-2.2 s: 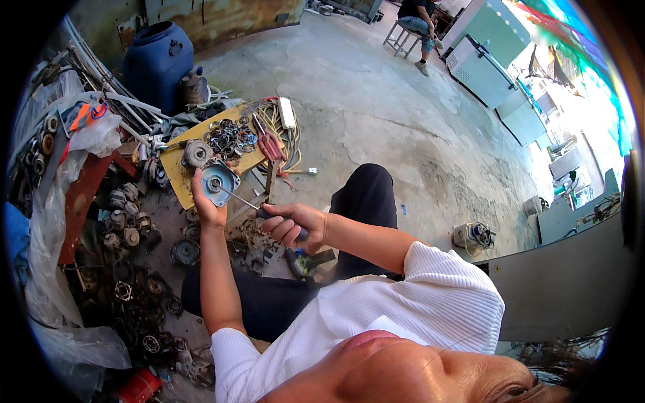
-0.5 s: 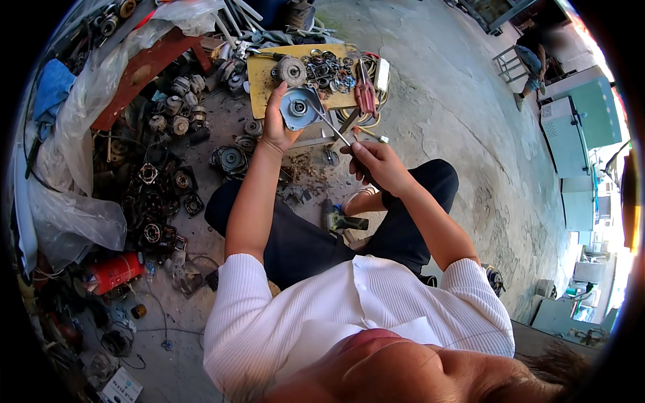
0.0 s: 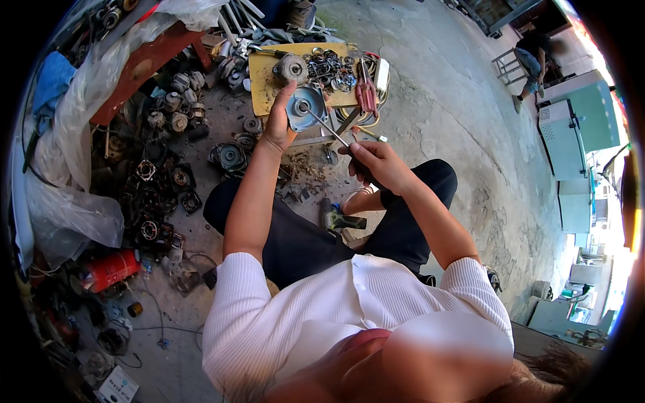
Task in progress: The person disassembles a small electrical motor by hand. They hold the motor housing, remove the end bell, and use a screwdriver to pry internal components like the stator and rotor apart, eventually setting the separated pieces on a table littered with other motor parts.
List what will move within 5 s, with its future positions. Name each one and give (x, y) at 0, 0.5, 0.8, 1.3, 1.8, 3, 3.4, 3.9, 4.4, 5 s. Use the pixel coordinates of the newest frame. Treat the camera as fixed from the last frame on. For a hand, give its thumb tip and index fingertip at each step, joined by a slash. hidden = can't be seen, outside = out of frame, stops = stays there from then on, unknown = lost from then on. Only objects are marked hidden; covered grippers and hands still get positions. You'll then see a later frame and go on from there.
black-handled screwdriver: (349, 148) (354, 142) (346, 147) (349, 162) (349, 148) (342, 152) (332, 155) (325, 157) (339, 148) (335, 152)
blue-grey motor end bell: (304, 107) (305, 111) (304, 112) (311, 123) (294, 116) (297, 113) (294, 111) (297, 107) (286, 104) (292, 105)
left hand: (290, 82)/(319, 87) (294, 86)/(317, 93) (293, 89)/(316, 96) (297, 98)/(328, 109) (254, 99)/(303, 95) (266, 93)/(305, 90) (271, 92)/(304, 89) (279, 89)/(304, 88) (263, 88)/(295, 83) (267, 86)/(303, 83)
right hand: (353, 144)/(341, 155) (352, 146)/(363, 146) (341, 149)/(353, 154) (349, 155)/(355, 176) (350, 144)/(338, 149) (350, 151)/(336, 157) (342, 152)/(327, 159) (323, 157)/(315, 169) (342, 146)/(331, 158) (346, 146)/(330, 163)

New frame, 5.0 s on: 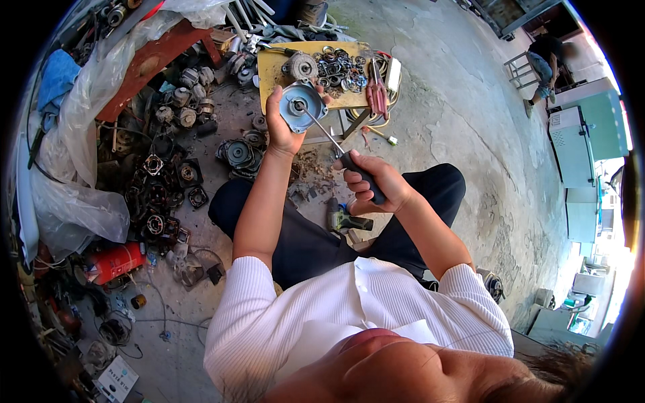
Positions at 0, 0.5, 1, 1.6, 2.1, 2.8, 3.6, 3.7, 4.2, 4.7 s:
black-handled screwdriver: (343, 155) (342, 153) (331, 155) (339, 144) (377, 87) (371, 100) (368, 126) (374, 133) (381, 133) (380, 87)
blue-grey motor end bell: (300, 106) (301, 106) (297, 102) (294, 103) (295, 104) (306, 100) (308, 106) (310, 110) (315, 110) (328, 75)
left hand: (275, 85)/(312, 83) (280, 89)/(311, 81) (277, 88)/(305, 80) (269, 87)/(298, 81) (271, 87)/(298, 86) (278, 80)/(313, 78) (287, 79)/(311, 72) (291, 80)/(314, 73) (290, 81)/(328, 89) (314, 44)/(344, 62)
right hand: (354, 149)/(337, 167) (354, 147)/(335, 162) (328, 154)/(321, 166) (336, 146)/(341, 156) (376, 98)/(379, 97) (378, 106)/(372, 98) (377, 129)/(367, 124) (380, 133)/(368, 128) (389, 129)/(376, 132) (374, 100)/(366, 96)

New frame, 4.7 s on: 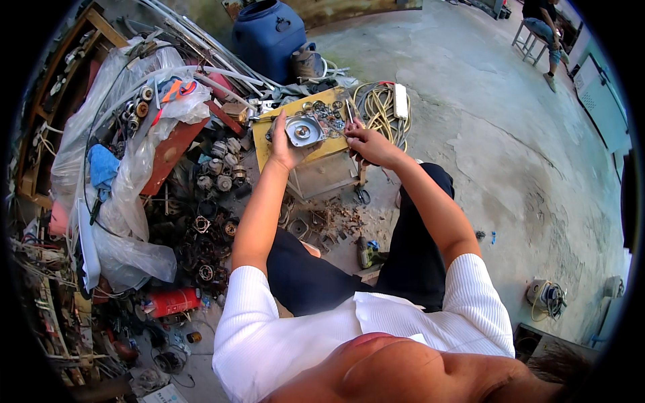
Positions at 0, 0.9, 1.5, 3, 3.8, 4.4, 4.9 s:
black-handled screwdriver: (354, 126) (326, 125) (316, 139) (316, 154) (310, 156) (311, 149) (313, 151)
blue-grey motor end bell: (303, 131) (301, 138) (306, 147) (274, 137) (279, 142) (286, 144) (292, 144)
left hand: (281, 109)/(314, 115) (280, 117)/(303, 116) (286, 124)/(307, 127) (248, 127)/(274, 117) (251, 131)/(283, 120) (254, 128)/(289, 119) (260, 127)/(296, 119)
right hand: (349, 140)/(346, 137) (310, 130)/(312, 129) (309, 149)/(305, 140) (320, 158)/(305, 146) (317, 162)/(299, 146) (325, 155)/(303, 144) (329, 157)/(305, 148)

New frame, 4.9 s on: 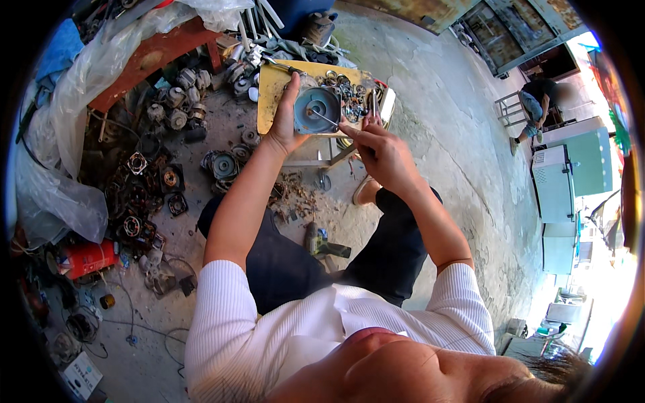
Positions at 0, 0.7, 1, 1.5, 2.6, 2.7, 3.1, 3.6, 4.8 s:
black-handled screwdriver: (350, 132) (355, 131) (355, 140) (353, 138) (362, 161) (358, 165) (377, 186) (375, 181) (367, 195)
blue-grey motor end bell: (316, 111) (317, 110) (316, 112) (317, 112) (339, 141) (341, 144) (350, 163) (332, 138) (253, 181)
left hand: (290, 74)/(331, 85) (293, 73)/(328, 84) (294, 75)/(328, 87) (307, 80)/(331, 90) (339, 117)/(344, 127) (339, 120)/(344, 129) (349, 180)/(354, 149) (310, 103)/(331, 116) (251, 164)/(253, 172)
right hand: (363, 146)/(343, 125) (368, 143)/(347, 122) (366, 149)/(345, 128) (366, 150)/(345, 129) (369, 174)/(355, 157) (369, 177)/(354, 160) (386, 194)/(371, 182) (381, 192)/(369, 174) (375, 200)/(364, 190)

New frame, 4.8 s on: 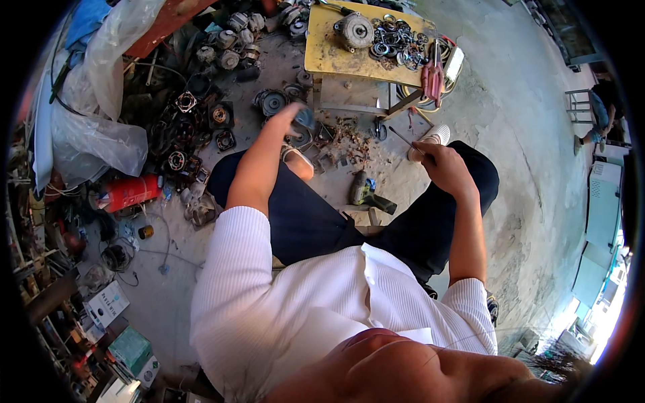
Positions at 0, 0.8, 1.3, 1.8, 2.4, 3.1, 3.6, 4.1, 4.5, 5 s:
black-handled screwdriver: (418, 150) (403, 143) (399, 145) (397, 145) (390, 140) (385, 167) (451, 87) (435, 54) (424, 55) (416, 52)
blue-grey motor end bell: (302, 121) (272, 104) (267, 97) (264, 94) (273, 72) (289, 78) stops
grey motor housing with rotor: (356, 31) (356, 31) (356, 31) (356, 31) (356, 31) (356, 31) (356, 31) (353, 33) (352, 33) (340, 21)
left hand: (302, 104)/(304, 113) (269, 109)/(268, 116) (273, 104)/(276, 116) (266, 99)/(268, 106) (273, 80)/(263, 80) (262, 46)/(252, 45) (344, 48)/(332, 23) (357, 51)/(344, 9) (356, 51)/(341, 14) (356, 31)/(329, 12)
right hand: (427, 157)/(416, 144) (407, 149)/(398, 138) (402, 151)/(393, 138) (397, 150)/(389, 139) (393, 146)/(385, 134) (388, 179)/(377, 160) (447, 91)/(437, 81) (431, 51)/(431, 56) (415, 49)/(424, 51) (408, 52)/(418, 48)

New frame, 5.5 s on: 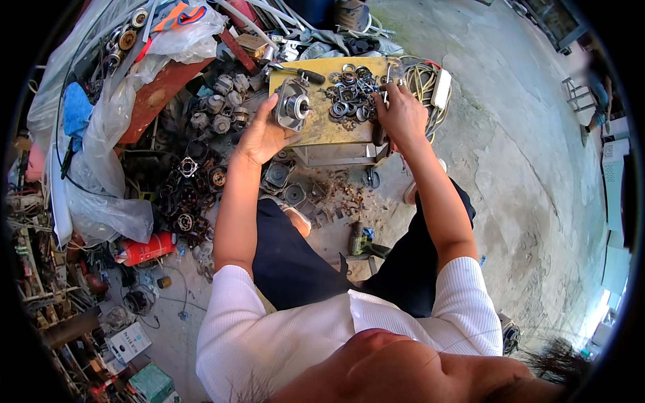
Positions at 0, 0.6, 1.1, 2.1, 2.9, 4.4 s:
grey motor housing with rotor: (291, 106) (328, 127) (334, 130) (340, 136) (321, 118) (336, 139)
left hand: (272, 94)/(296, 97) (309, 123)/(331, 115) (323, 129)/(341, 118) (347, 160)/(331, 111) (304, 113)/(318, 104) (336, 184)/(323, 106)
right hand: (378, 98)/(387, 93) (336, 137)/(341, 125) (355, 112)/(346, 114) (362, 117)/(351, 117) (363, 89)/(362, 83) (335, 156)/(348, 127)

